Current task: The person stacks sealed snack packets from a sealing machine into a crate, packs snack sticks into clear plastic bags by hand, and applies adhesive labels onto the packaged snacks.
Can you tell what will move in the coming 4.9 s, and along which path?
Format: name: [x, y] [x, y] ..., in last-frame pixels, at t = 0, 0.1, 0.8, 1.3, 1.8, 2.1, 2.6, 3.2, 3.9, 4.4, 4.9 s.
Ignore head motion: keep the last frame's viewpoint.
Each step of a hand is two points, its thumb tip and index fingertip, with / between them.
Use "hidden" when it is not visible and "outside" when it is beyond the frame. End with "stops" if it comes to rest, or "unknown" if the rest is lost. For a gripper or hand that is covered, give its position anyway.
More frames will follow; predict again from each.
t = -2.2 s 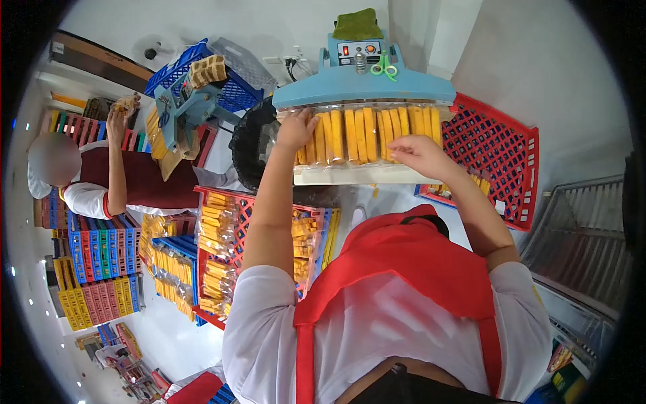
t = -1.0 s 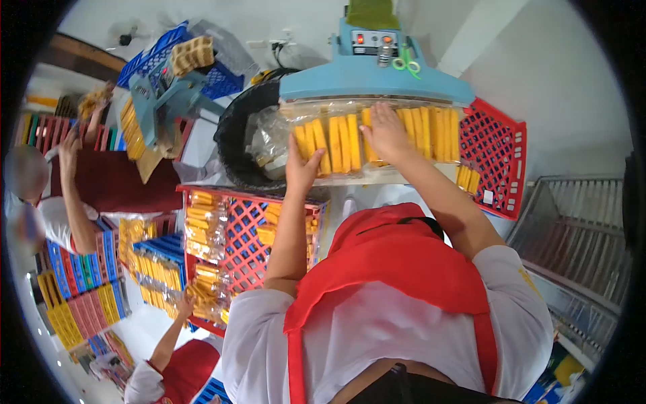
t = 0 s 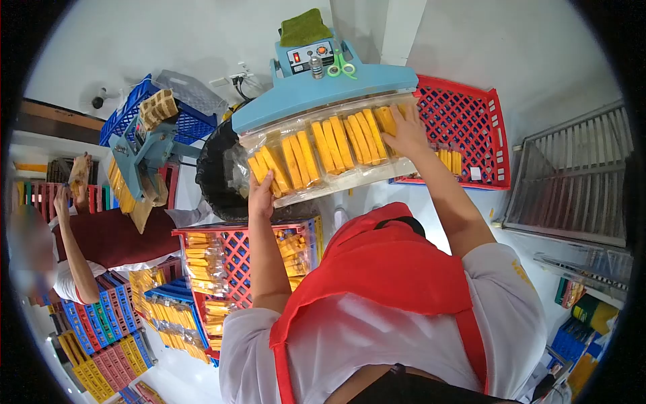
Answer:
bunch of sealed yellow snack packets: [321, 149] [322, 151] [312, 149] [297, 158] [388, 176] [492, 161] [491, 162] [468, 167] [483, 164] [487, 158] [476, 169]
left hand: [271, 172]/[262, 161] [264, 177]/[257, 167] [272, 151]/[286, 141] [263, 152]/[279, 144] [364, 178]/[369, 164] [486, 158]/[485, 155] [481, 145]/[486, 151] [463, 153]/[465, 158] [482, 161]/[475, 157] [491, 156]/[485, 153] [457, 174]/[455, 176]
right hand: [388, 131]/[400, 105] [397, 140]/[412, 112] [332, 138]/[350, 119] [320, 136]/[326, 134] [465, 183]/[452, 122] [521, 156]/[507, 136] [504, 157]/[499, 154] [477, 160]/[472, 160] [493, 162]/[491, 160] [490, 164]/[489, 160] [488, 176]/[487, 172]

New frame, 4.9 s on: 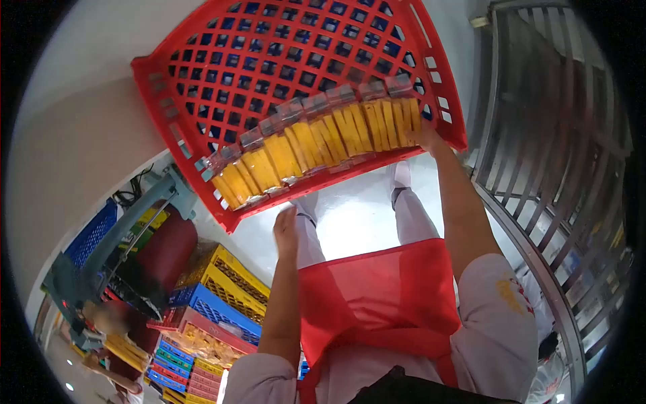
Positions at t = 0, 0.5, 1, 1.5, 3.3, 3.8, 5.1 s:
sealed yellow snack packet: [128, 350] [128, 350] [122, 348] [173, 330] hidden hidden hidden
clear bag of yellow snack sticks: hidden hidden hidden hidden hidden outside [182, 359]
left hand: [290, 213]/[293, 207] [163, 380]/[163, 374] [127, 352]/[108, 353] [203, 348]/[150, 337] [322, 379]/[327, 374] outside [193, 338]/[194, 336]
right hand: [406, 131]/[407, 113] [404, 186]/[412, 171] [315, 233]/[314, 206] [194, 388]/[165, 330] [395, 141]/[403, 130] outside/[246, 402] [171, 379]/[169, 370]

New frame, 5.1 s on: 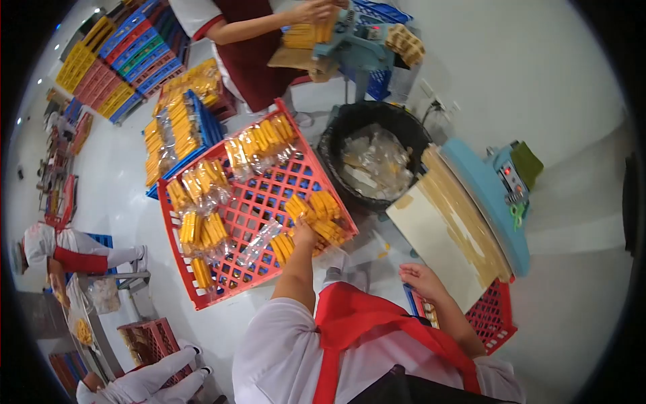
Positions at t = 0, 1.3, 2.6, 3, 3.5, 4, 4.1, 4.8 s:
clear bag of yellow snack sticks: [328, 231] [360, 288] [371, 263] [386, 234] [451, 217] [499, 215] [500, 215] [494, 245]
left hand: [312, 225]/[303, 220] [371, 228]/[330, 172] [344, 220]/[366, 185] [387, 202]/[339, 158] [424, 190]/[424, 158] [460, 211]/[458, 183] [464, 210]/[463, 183] [459, 210]/[460, 212]
right hand: [401, 276]/[398, 267] [413, 246]/[382, 186] [395, 172]/[365, 163] [421, 186]/[408, 154] [452, 199]/[452, 170] [473, 219]/[485, 205] [479, 217]/[488, 205] [478, 227]/[476, 225]

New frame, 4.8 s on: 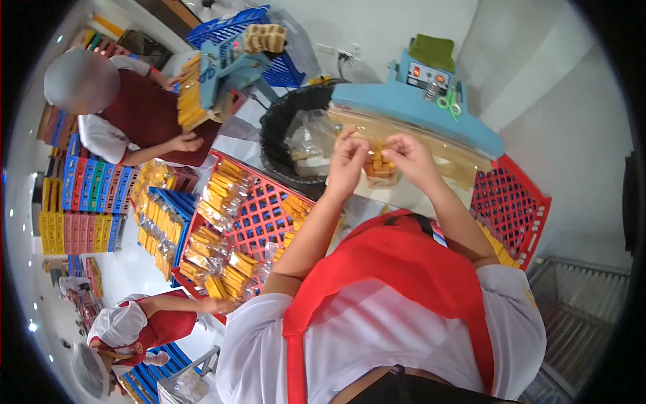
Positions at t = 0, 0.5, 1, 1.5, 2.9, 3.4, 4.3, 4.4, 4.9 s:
clear bag of yellow snack sticks: [380, 165] [386, 178] [383, 185] [386, 191] [389, 190] [392, 187] [367, 151] [364, 148] [353, 145]
left hand: [363, 147]/[365, 148] [375, 171]/[376, 170] [377, 154]/[381, 159] [374, 151]/[375, 154] [396, 160]/[399, 157] [393, 157]/[394, 154] [368, 126]/[358, 118] [360, 139]/[346, 124] [348, 175]/[334, 147]
right hand: [389, 149]/[388, 148] [401, 176]/[405, 174] [393, 170]/[395, 172] [398, 157]/[399, 149] [401, 162]/[402, 166] [409, 156]/[407, 161] [373, 137]/[382, 131] [371, 136]/[379, 131] [356, 142]/[365, 134]

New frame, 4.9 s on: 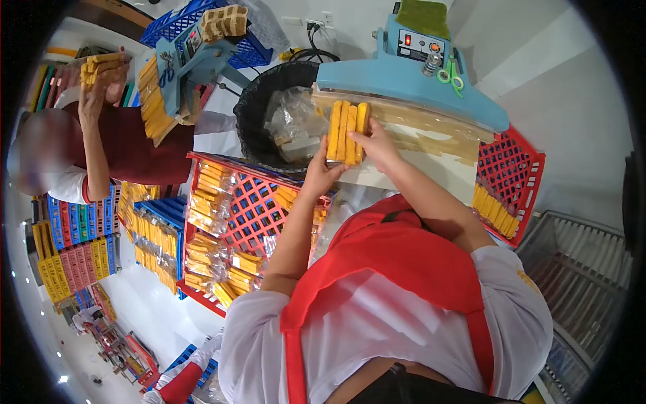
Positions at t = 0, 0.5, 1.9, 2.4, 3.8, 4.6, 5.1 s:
clear bag of yellow snack sticks: hidden [313, 218] [296, 158] [340, 154] [431, 163] [429, 182] [435, 184]
left hand: [346, 167]/[325, 137] [329, 179]/[303, 152] [187, 182]/[179, 144] [327, 186]/[274, 138] [424, 168]/[424, 165] [425, 144]/[422, 145] [435, 160]/[444, 157]
right hand: [351, 131]/[359, 118] [350, 132]/[354, 121] [353, 168]/[301, 177] [381, 178]/[357, 126] [446, 171]/[448, 170] [449, 149]/[452, 132] [455, 152]/[454, 139]

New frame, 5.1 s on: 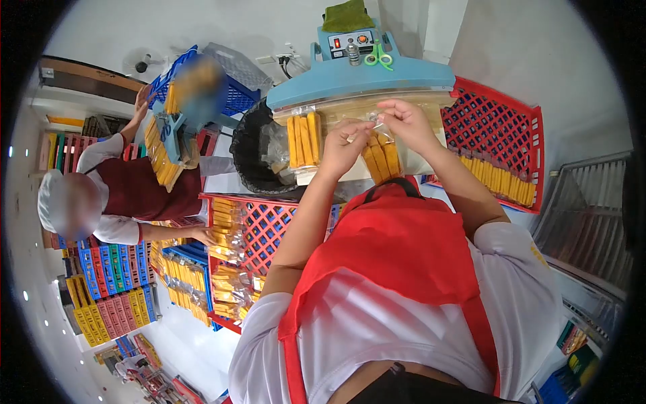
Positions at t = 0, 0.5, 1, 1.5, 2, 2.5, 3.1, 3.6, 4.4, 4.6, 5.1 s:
clear bag of yellow snack sticks: [381, 156] [383, 155] [391, 147] [393, 143] [375, 129] [335, 133] [335, 133] [335, 133] [335, 133] [335, 133] hidden
clear bag of yellow snack sticks: hidden hidden hidden hidden hidden hidden [279, 216] [295, 226] [212, 190] [186, 202] [205, 170]
left hand: [365, 131]/[372, 126] [377, 132]/[382, 120] [375, 125]/[378, 121] [378, 114]/[376, 110] [363, 105]/[354, 101] [329, 161]/[327, 138] [270, 178]/[265, 170] [315, 220]/[315, 214] [150, 230]/[154, 205] [164, 245]/[159, 209] [191, 177]/[181, 156]
right hand: [382, 117]/[378, 106] [384, 126]/[380, 123] [396, 119]/[393, 121] [391, 106]/[392, 110] [379, 104]/[381, 101] [340, 108]/[346, 105] [355, 111]/[356, 115] [350, 189]/[347, 186] [248, 158]/[231, 187] [236, 149]/[220, 164] [253, 175]/[239, 136]

